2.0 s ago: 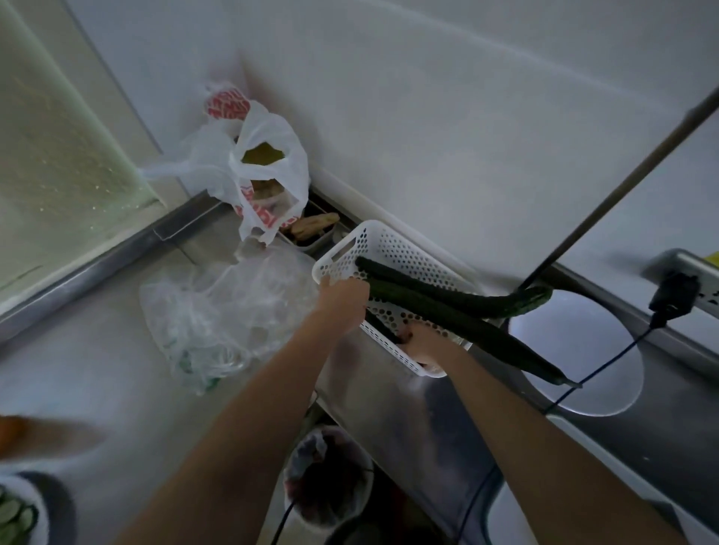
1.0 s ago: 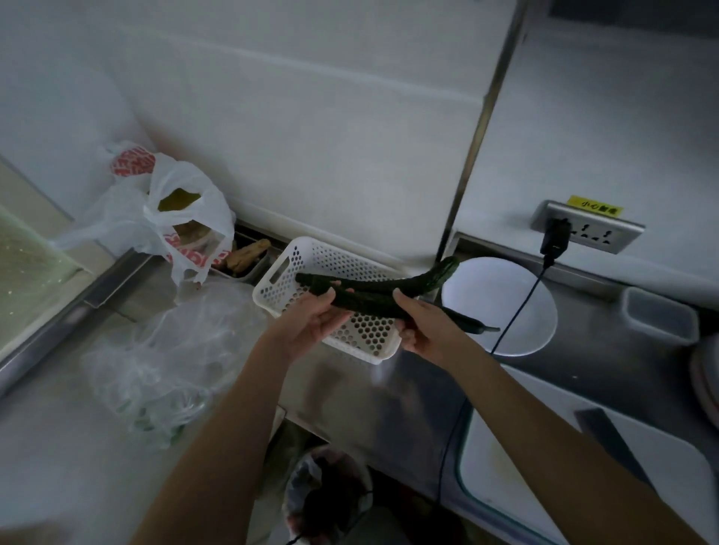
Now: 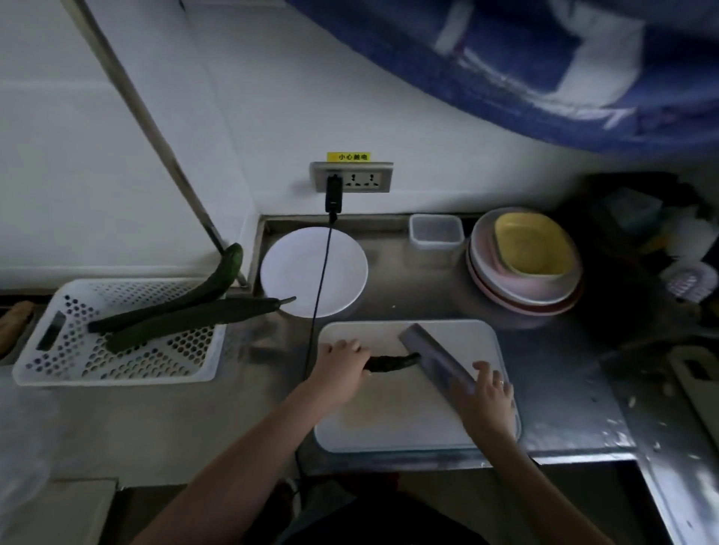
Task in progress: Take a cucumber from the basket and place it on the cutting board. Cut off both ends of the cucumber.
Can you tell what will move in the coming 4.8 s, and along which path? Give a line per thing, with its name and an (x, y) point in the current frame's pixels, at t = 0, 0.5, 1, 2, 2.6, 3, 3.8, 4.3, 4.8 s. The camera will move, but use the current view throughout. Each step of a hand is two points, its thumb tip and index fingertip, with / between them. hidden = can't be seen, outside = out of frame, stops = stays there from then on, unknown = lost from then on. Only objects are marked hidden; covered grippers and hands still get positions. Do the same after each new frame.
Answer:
short cucumber: (368, 363) (373, 374) (386, 368) (388, 370) (390, 362) (391, 388) (390, 376) (389, 370) (380, 364)
kitchen knife with black handle: (449, 369) (455, 376) (449, 372) (425, 371) (450, 366) (457, 382) (480, 404) (446, 382) (433, 373)
cucumber end piece: hidden hidden hidden hidden (451, 350) (446, 354) (468, 341) (486, 356) (486, 356)
left hand: (367, 365)/(363, 356) (374, 377)/(374, 359) (371, 392)/(391, 373) (396, 372)/(421, 361) (401, 363)/(400, 347) (429, 347)/(426, 334) (469, 334)/(464, 322) (410, 366)/(398, 347) (378, 350)/(367, 331)
right hand: (454, 382)/(473, 369) (472, 415)/(472, 382) (460, 395)/(457, 382) (446, 410)/(443, 405) (465, 387)/(463, 392) (460, 394)/(472, 390) (494, 421)/(503, 408) (462, 403)/(469, 391) (445, 396)/(446, 390)

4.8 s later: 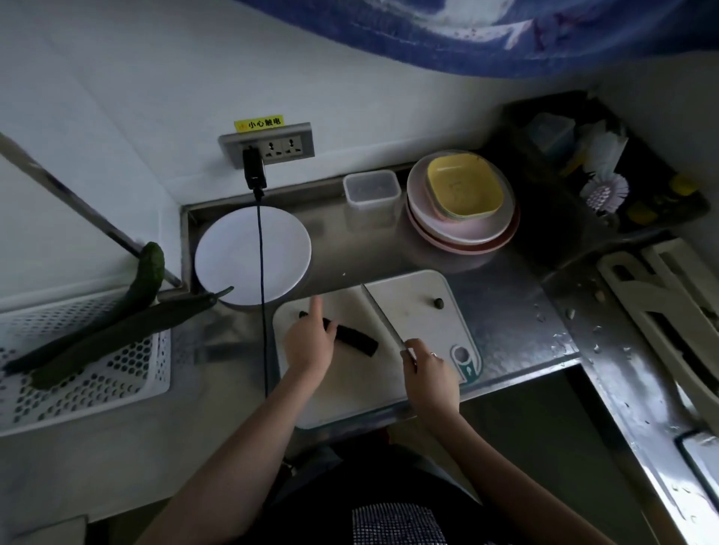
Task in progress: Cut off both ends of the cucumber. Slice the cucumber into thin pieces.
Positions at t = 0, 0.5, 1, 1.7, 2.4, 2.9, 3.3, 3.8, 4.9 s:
short cucumber: (339, 334) (328, 350) (338, 347) (344, 343) stops
left hand: (334, 321)/(320, 304) (338, 367)/(342, 351) (340, 372)/(362, 349) (354, 360)/(375, 334) (352, 360)/(376, 335) (359, 356)/(379, 335) (358, 359)/(377, 336) stops
right hand: (405, 350)/(405, 344) (409, 356)/(404, 355) (398, 359)/(399, 355) (408, 375)/(398, 344) (405, 369)/(399, 351) (412, 352)/(407, 345) (409, 362)/(402, 348) stops

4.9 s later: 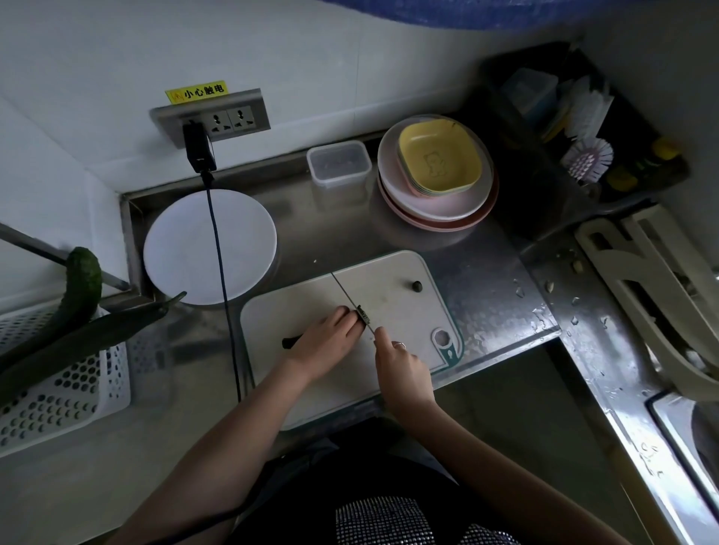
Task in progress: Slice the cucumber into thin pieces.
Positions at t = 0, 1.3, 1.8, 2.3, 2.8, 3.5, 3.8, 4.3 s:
kitchen knife with black handle: (364, 318) (366, 318) (363, 319) (366, 323) (373, 313) (364, 319) (363, 321) (374, 307)
left hand: (333, 348)/(350, 324) (328, 353)/(349, 328) (328, 355)/(347, 330) (330, 350)/(353, 326) (336, 342)/(354, 326) (333, 341)/(351, 321) (338, 330)/(353, 321) (332, 339)/(352, 322)
right hand: (386, 355)/(379, 339) (384, 352)/(381, 338) (386, 357)/(379, 340) (390, 360)/(384, 345) (389, 345)/(390, 343) (385, 354)/(380, 340) (388, 354)/(383, 339) (389, 337)/(391, 335)

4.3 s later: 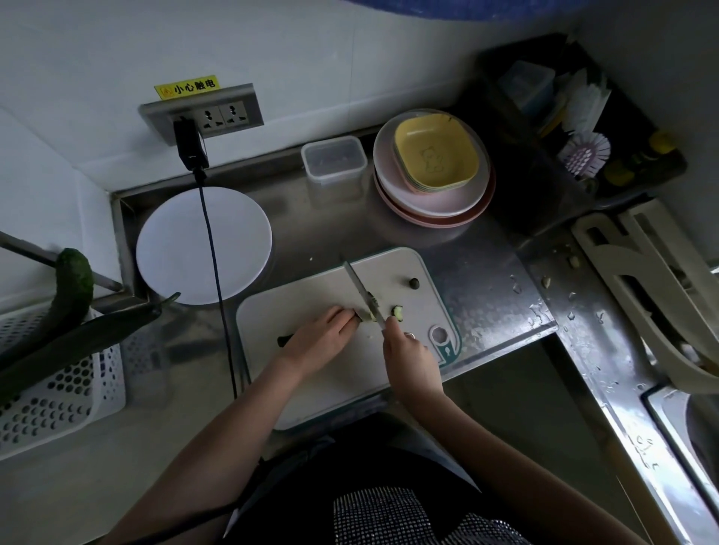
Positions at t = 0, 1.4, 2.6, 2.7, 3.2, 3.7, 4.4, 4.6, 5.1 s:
kitchen knife with black handle: (371, 305) (357, 316) stops
right hand: (386, 335)/(388, 333) (383, 349)/(377, 333) (377, 347)/(374, 335) (380, 350)/(375, 337) (380, 350)/(375, 335) (375, 342)/(379, 339) (372, 346)/(374, 339) stops

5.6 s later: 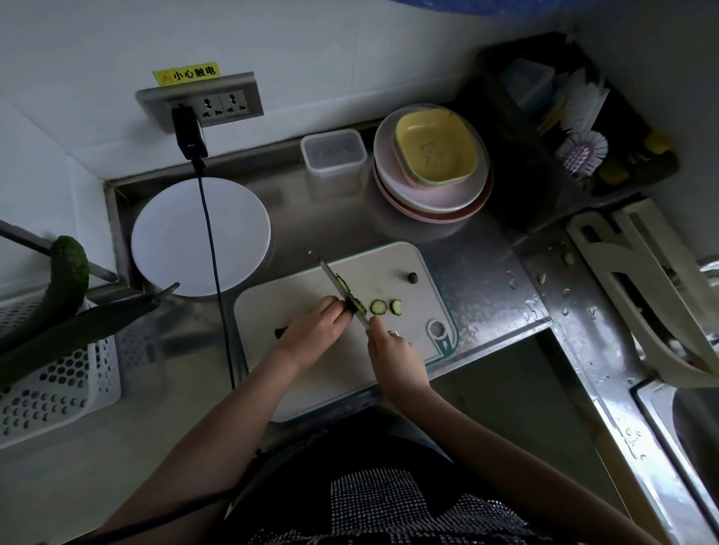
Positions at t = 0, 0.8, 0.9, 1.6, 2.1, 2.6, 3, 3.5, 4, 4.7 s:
left hand: (326, 328)/(345, 308) (329, 320)/(342, 310) (332, 318)/(340, 315) (324, 327)/(343, 314) (325, 324)/(339, 310) (326, 321)/(336, 318) (312, 341)/(336, 320) (317, 332)/(335, 315) (318, 331)/(331, 323) (316, 331)/(333, 315)
right hand: (369, 334)/(373, 332) (371, 339)/(369, 329) (370, 339)/(369, 330) (369, 336)/(374, 336) (365, 336)/(369, 334) (371, 343)/(369, 336) (378, 338)/(380, 337) (369, 342)/(372, 339) (370, 350)/(368, 342) (372, 337)/(373, 337)

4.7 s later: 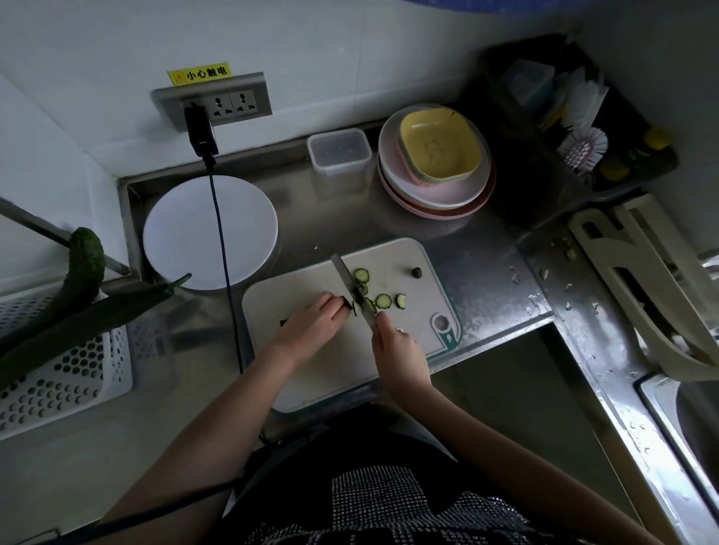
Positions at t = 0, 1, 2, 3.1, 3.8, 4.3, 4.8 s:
short cucumber: (312, 315) (310, 314) (310, 315) (331, 319) stops
kitchen knife with black handle: (361, 298) (351, 306) (380, 301) (403, 327) (415, 309) (409, 311) (409, 299)
left hand: (322, 324)/(339, 309) (320, 331)/(335, 315) (319, 333)/(337, 318) (366, 297)/(365, 254) (357, 329)/(353, 299) (357, 318)/(359, 302) (366, 275)/(362, 263)
right hand: (377, 328)/(379, 329) (372, 336)/(371, 331) (392, 321)/(393, 329) (420, 350)/(429, 337) (431, 328)/(440, 330) (425, 333)/(435, 332) (424, 322)/(431, 325)

